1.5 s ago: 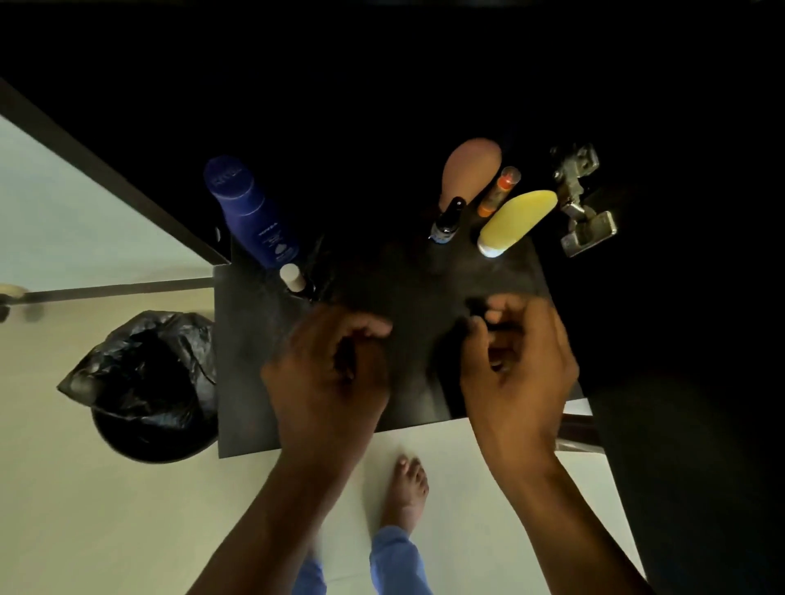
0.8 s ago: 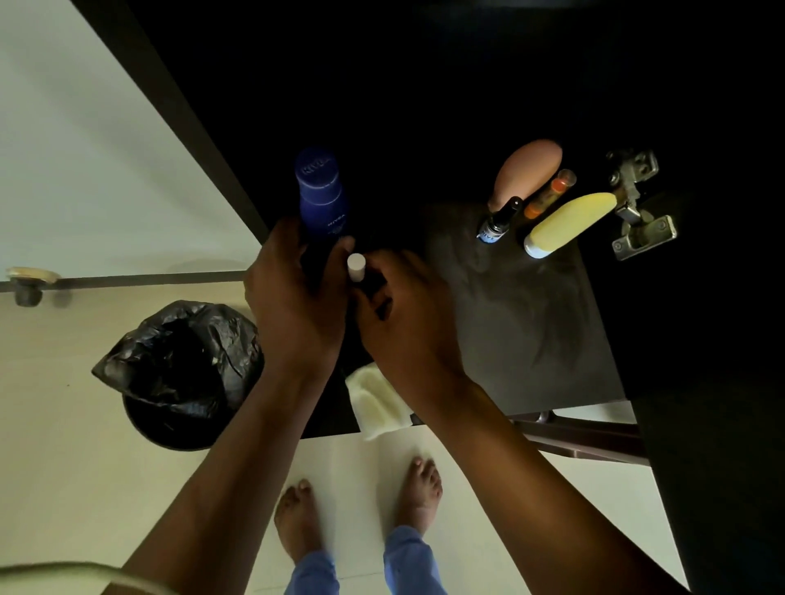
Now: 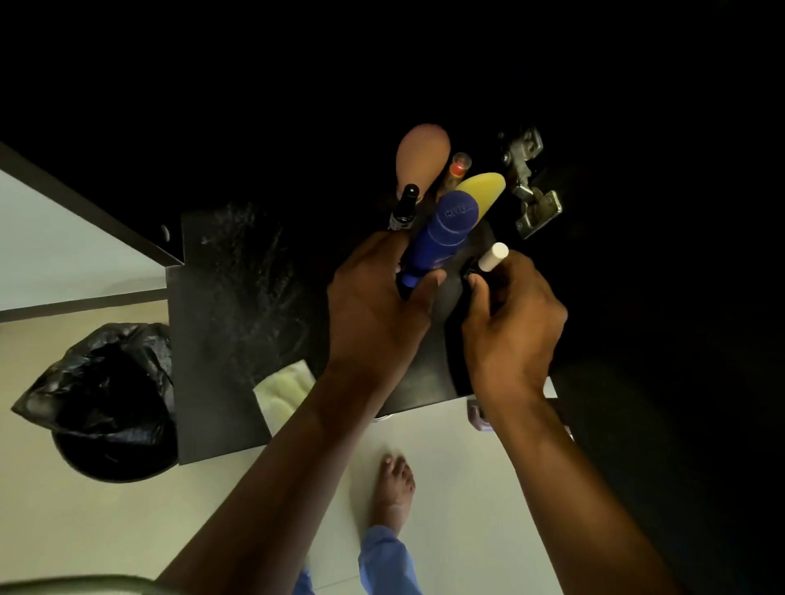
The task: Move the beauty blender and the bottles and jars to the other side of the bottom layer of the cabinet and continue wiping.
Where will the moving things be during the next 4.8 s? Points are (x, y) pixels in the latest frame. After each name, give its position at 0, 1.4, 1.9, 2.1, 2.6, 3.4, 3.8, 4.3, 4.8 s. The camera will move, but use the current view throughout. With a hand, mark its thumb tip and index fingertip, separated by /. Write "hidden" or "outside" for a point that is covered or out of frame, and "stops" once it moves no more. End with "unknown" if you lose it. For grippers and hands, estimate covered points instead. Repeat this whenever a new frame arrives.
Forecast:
pale yellow wet wipe: (286, 394) (298, 271) (283, 254) (255, 183) (308, 185) (188, 217) (186, 199) (300, 185) (254, 275)
left hand: (444, 272)/(422, 237) (234, 357)/(224, 323) (219, 355)/(213, 321) (226, 366)/(211, 320) (230, 361)/(211, 320) (229, 356)/(218, 330) (215, 355)/(211, 325) (194, 367)/(209, 318) (156, 360)/(166, 305)
right hand: (479, 272)/(494, 253) (319, 313)/(319, 280) (308, 301)/(312, 285) (275, 233)/(285, 221) (308, 239)/(328, 227) (221, 287)/(200, 224) (223, 260)/(203, 221) (289, 245)/(312, 207) (260, 340)/(275, 282)

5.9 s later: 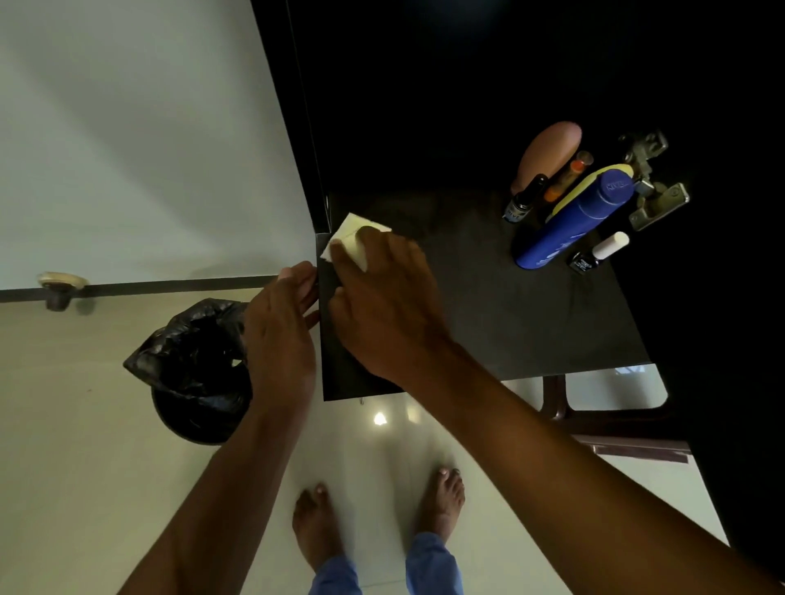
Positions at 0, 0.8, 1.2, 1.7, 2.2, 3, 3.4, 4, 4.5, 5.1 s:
pale yellow wet wipe: (353, 239) (326, 239) (394, 214) (413, 312) (392, 365) (423, 317) (362, 193) (421, 181) (571, 332) (369, 285)
left hand: (284, 274)/(309, 261) (279, 278)/(308, 267) (310, 297)/(322, 266) (356, 330)/(344, 286) (335, 322)/(346, 279) (317, 274)/(355, 283) (313, 263)/(359, 284) (317, 279)/(348, 279) (406, 347)/(391, 303) (291, 284)/(302, 261)
right hand: (335, 289)/(349, 254) (323, 300)/(329, 239) (382, 258)/(389, 221) (422, 377)/(409, 324) (412, 435)/(396, 382) (414, 380)/(416, 327) (356, 240)/(360, 216) (408, 226)/(419, 191) (562, 387)/(576, 346) (369, 344)/(372, 297)

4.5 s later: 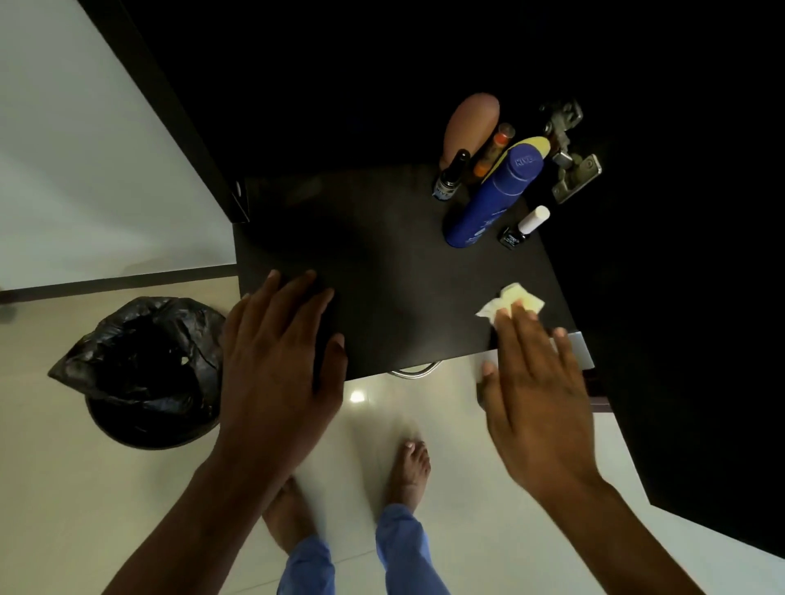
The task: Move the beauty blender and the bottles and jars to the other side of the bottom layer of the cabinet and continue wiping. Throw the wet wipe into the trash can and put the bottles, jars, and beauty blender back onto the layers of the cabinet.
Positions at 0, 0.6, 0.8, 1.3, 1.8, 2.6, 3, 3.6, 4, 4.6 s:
nail polish bottle with white cap: (524, 227) (524, 227) (524, 227) (524, 227) (524, 227) (524, 227) (524, 227) (524, 227) (527, 227) outside
nail polish bottle with black cap: (450, 175) (450, 175) (450, 175) (450, 175) (450, 175) (450, 175) (450, 175) (450, 175) (451, 172) outside
pale yellow wet wipe: (510, 304) (306, 272) (295, 201) (298, 369) (182, 407) (185, 367) (186, 351) (186, 351) (186, 351) hidden
left hand: (334, 337)/(318, 292) (192, 284)/(211, 256) (139, 283)/(193, 260) (134, 344)/(202, 310) outside/(56, 385) (174, 339)/(174, 300) (364, 286)/(362, 246) (448, 190)/(431, 154) (464, 183)/(447, 166) outside
right hand: (491, 363)/(506, 320) (294, 338)/(297, 288) (285, 259)/(288, 220) (295, 439)/(276, 403) (140, 439)/(134, 428) (222, 395)/(204, 375) (449, 312)/(438, 290) (505, 249)/(556, 209) (511, 232)/(533, 224) outside

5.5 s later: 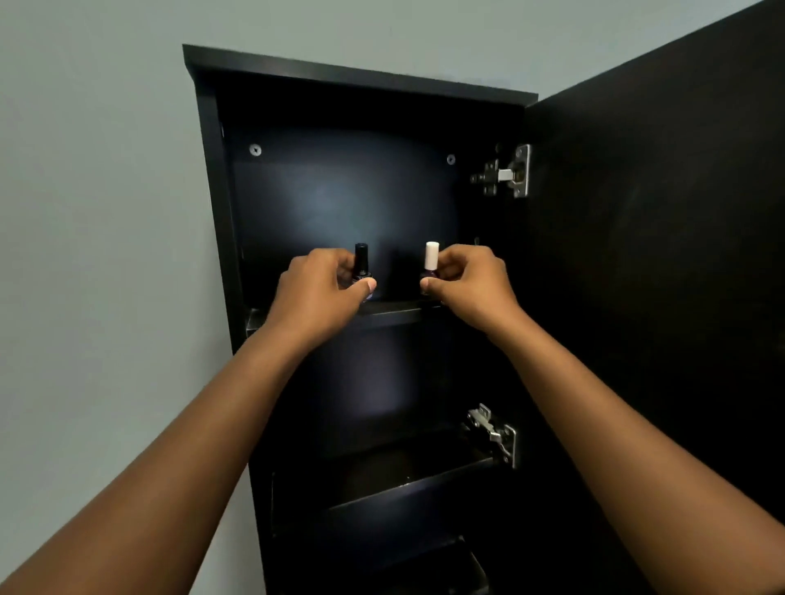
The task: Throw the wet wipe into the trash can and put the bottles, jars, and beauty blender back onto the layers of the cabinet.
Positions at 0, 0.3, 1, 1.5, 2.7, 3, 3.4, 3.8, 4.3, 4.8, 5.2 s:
nail polish bottle with black cap: (362, 270) (338, 275) (325, 285) (325, 285) (325, 285) (325, 285) (325, 285) (325, 285) (325, 285) hidden hidden
pink squeeze bottle: outside outside outside outside outside outside (362, 442) (356, 430) (353, 434) (350, 426) (350, 426)
yellow squeeze bottle: outside outside outside outside outside (458, 582) (426, 441) (414, 426) (416, 426) (418, 416) (418, 416)
left hand: (374, 280)/(364, 275) (346, 281)/(332, 276) (356, 302)/(338, 283) outside outside unknown
right hand: (421, 283)/(430, 273) (414, 286)/(419, 275) (467, 313)/(470, 298) outside outside unknown

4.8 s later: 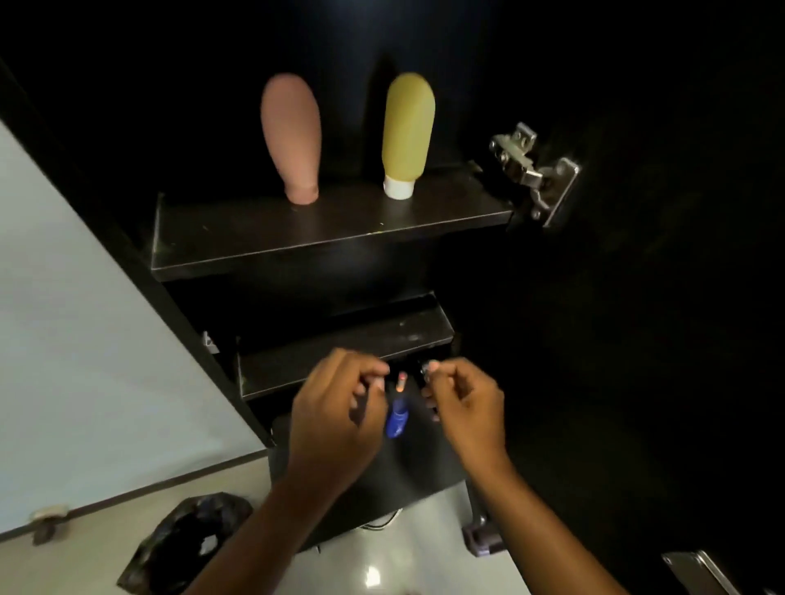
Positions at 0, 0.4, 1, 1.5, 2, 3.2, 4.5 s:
blue Nivea lotion bottle: (397, 418) (397, 418) (379, 414) (335, 409) (333, 419) (348, 311) (353, 322)
small orange lip balm tube: (401, 383) (401, 383) (400, 378) (363, 387) (355, 391) stops
left hand: (371, 383)/(380, 373) (407, 447)/(386, 412) (389, 424)/(377, 425) (352, 425)/(342, 419) (347, 437)/(336, 429) (352, 374)/(330, 310) (475, 436)/(472, 360)
right hand: (434, 372)/(431, 386) (403, 389)/(405, 391) (392, 385)/(395, 377) (364, 396)/(362, 394) (368, 416)/(369, 393) (350, 327)/(356, 306) (524, 408)/(549, 351)

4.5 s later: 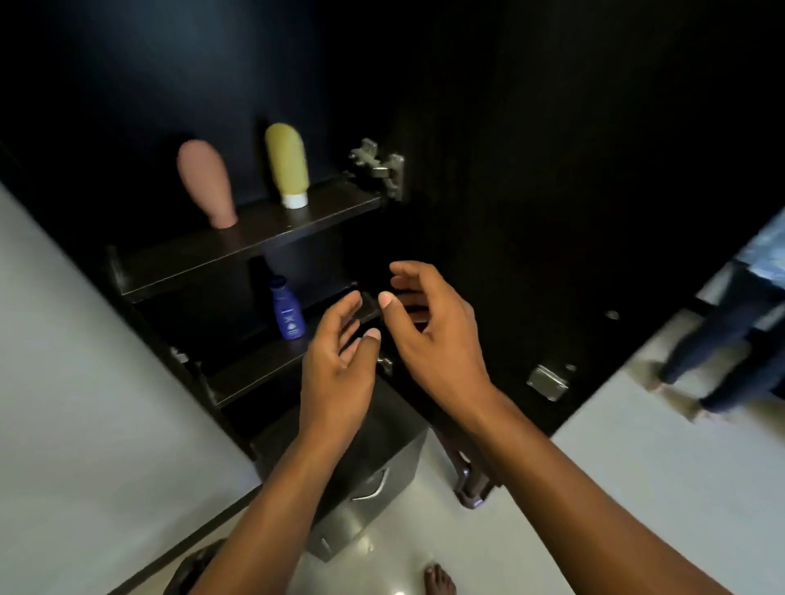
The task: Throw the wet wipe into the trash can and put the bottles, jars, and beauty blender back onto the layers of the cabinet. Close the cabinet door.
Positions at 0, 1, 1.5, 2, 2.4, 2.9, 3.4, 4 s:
black mirrored cabinet door: (564, 196) (545, 191) (518, 228) (303, 289) (261, 207) (246, 150) (248, 138) (235, 121)
left hand: (373, 330)/(358, 287) (619, 419)/(618, 362) (587, 428)/(550, 393) (372, 468)/(348, 463) (201, 418)/(161, 400) (145, 368)/(132, 372) (136, 342)/(126, 351) (133, 341)/(124, 347)
right hand: (386, 296)/(393, 263) (603, 355)/(575, 363) (560, 381)/(548, 374) (394, 407)/(376, 425) (229, 386)/(221, 375) (172, 344)/(172, 335) (155, 322)/(161, 319) (150, 319)/(158, 314)

